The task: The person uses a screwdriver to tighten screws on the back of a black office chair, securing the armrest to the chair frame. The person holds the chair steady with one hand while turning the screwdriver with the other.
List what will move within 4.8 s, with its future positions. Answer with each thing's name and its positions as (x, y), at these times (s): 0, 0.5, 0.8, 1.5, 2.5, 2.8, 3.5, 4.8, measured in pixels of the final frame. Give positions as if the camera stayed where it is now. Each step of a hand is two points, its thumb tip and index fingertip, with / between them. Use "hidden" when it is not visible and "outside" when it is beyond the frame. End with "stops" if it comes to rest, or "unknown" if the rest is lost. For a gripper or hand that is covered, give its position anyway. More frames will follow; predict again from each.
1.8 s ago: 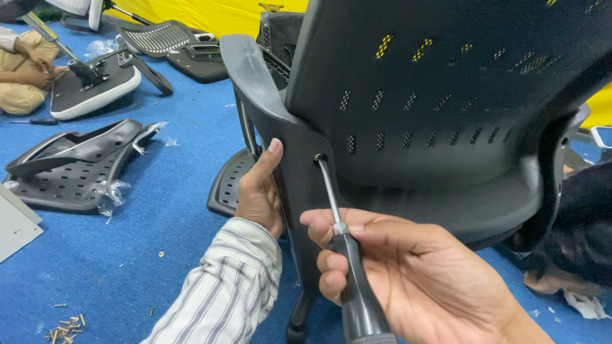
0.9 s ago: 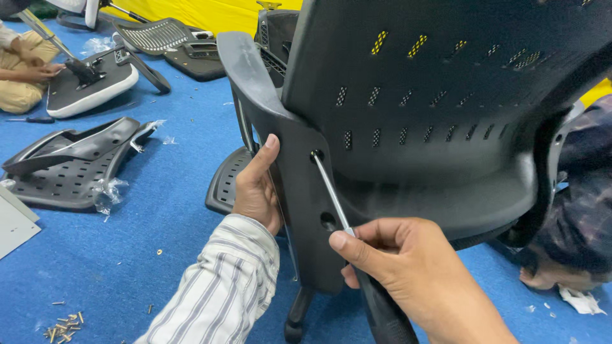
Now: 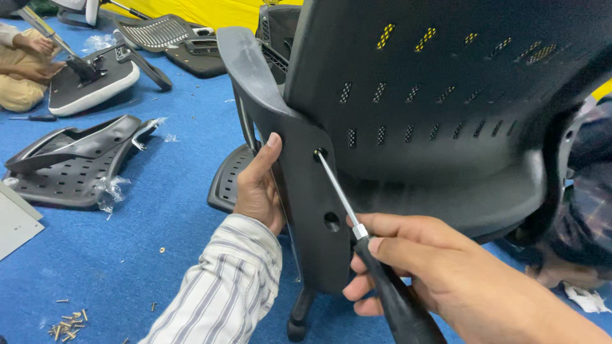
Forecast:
black-handled screwdriver: (366, 248) (358, 249) (349, 249) (380, 236) (362, 253) (359, 252) (370, 249) (357, 247)
right hand: (370, 241)/(344, 240) (373, 234)/(340, 258) (360, 237)/(329, 261) (370, 253)/(391, 248) (359, 270)/(378, 270) (350, 263)/(362, 263) (360, 269)/(378, 250) (348, 257)/(353, 272)

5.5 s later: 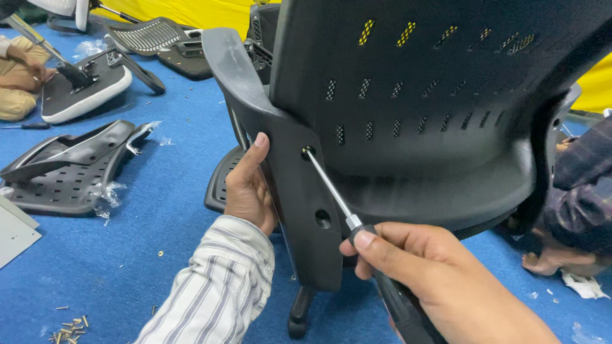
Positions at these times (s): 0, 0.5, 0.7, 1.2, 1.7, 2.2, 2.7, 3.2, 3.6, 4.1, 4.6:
black-handled screwdriver: (361, 235) (360, 239) (358, 240) (377, 228) (376, 232) (371, 236) (389, 221) (361, 237) (380, 224) (364, 240) (381, 223)
right hand: (354, 233)/(349, 249) (341, 244)/(351, 243) (361, 241)/(349, 246) (379, 257)/(395, 211) (370, 253)/(368, 232) (359, 238)/(376, 234) (388, 253)/(403, 214) (353, 256)/(344, 241) (382, 258)/(386, 208) (356, 255)/(351, 248) (385, 253)/(386, 212)

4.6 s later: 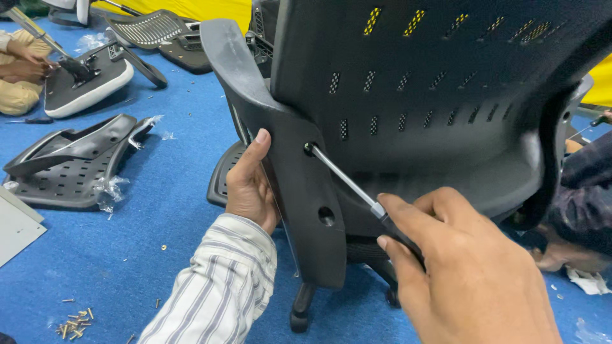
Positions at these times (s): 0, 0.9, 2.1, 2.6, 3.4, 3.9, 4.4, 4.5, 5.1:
black-handled screwdriver: (385, 219) (386, 222) (379, 232) (380, 230) (372, 233) (390, 218) (383, 224) (383, 224) (382, 218)
left hand: (263, 134)/(295, 135) (265, 134)/(299, 137) (266, 135)/(300, 140) (265, 134)/(299, 139) (256, 126)/(296, 140) (255, 124)/(298, 144) (255, 126)/(297, 141) stops
right hand: (390, 249)/(391, 207) (387, 245)/(389, 205) (366, 252)/(363, 233) (389, 263)/(405, 214) (381, 243)/(381, 247) (400, 248)/(400, 208) (388, 253)/(398, 210) (394, 259)/(402, 213) (393, 249)/(400, 201)

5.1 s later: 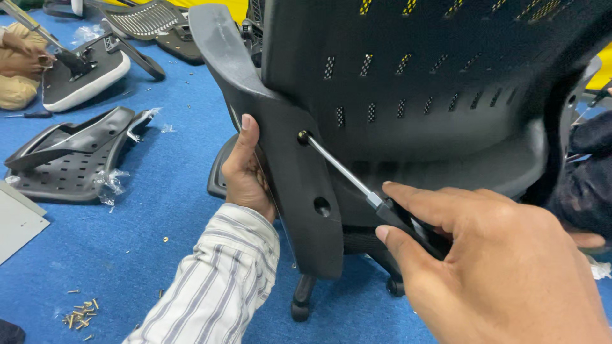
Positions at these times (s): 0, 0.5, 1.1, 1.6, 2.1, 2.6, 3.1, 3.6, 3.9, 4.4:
black-handled screwdriver: (384, 208) (348, 202) (388, 214) (391, 215) (406, 213) (404, 219) (408, 216) (404, 228) (407, 225) (399, 220)
left hand: (248, 115)/(294, 123) (252, 114)/(300, 126) (252, 117)/(301, 124) (253, 113)/(301, 122) (253, 116)/(304, 124) (250, 117)/(301, 125) (251, 119)/(302, 127) (253, 119)/(305, 126) (257, 119)/(309, 131) (250, 120)/(303, 128)
right hand: (395, 240)/(403, 191) (369, 256)/(369, 209) (388, 246)/(413, 228) (401, 222)/(408, 246) (412, 247)/(437, 228) (425, 252)/(430, 229) (422, 252)/(442, 218) (422, 257)/(432, 240) (433, 255)/(433, 241) (412, 256)/(425, 224)

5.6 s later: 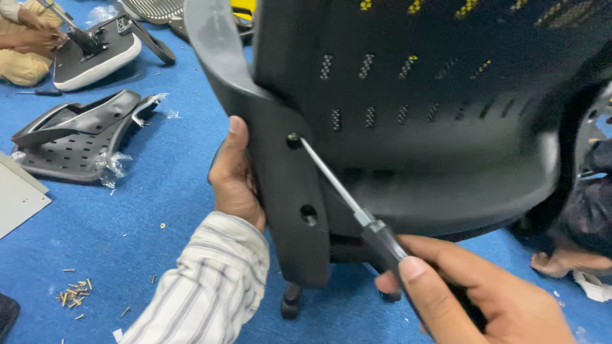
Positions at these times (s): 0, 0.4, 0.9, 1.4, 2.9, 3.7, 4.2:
black-handled screwdriver: (377, 233) (392, 234) (432, 233) (427, 245) (404, 250) (421, 239) (425, 230)
left hand: (233, 119)/(283, 120) (247, 119)/(294, 127) (273, 121)/(317, 137) (277, 122)/(322, 135) (282, 122)/(323, 136) stops
right hand: (413, 268)/(411, 252) (423, 259)/(422, 247) (476, 245)/(466, 243) (476, 259)/(462, 256) (445, 278)/(434, 275) (442, 266)/(457, 255) (452, 262)/(476, 234)

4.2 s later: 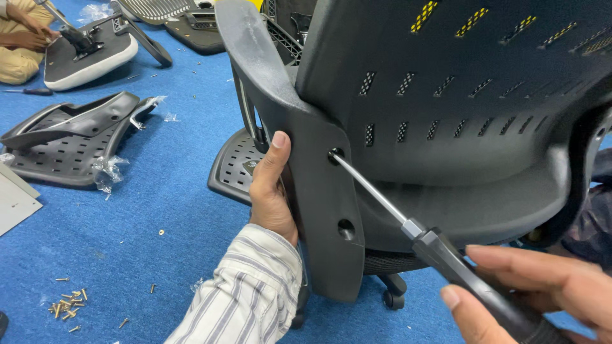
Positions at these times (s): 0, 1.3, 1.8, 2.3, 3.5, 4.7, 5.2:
black-handled screwdriver: (428, 243) (411, 251) (407, 244) (400, 237) (408, 241) (424, 237) (422, 235)
left hand: (282, 135)/(323, 143) (277, 132)/(315, 136) (277, 133)/(311, 137) (279, 128)/(318, 135) (285, 129)/(327, 135) stops
right hand: (456, 277)/(481, 248) (422, 306)/(433, 249) (440, 285)/(429, 259) (438, 275)/(426, 255) (428, 298)/(452, 261) (518, 281)/(480, 271) (522, 272)/(486, 266)

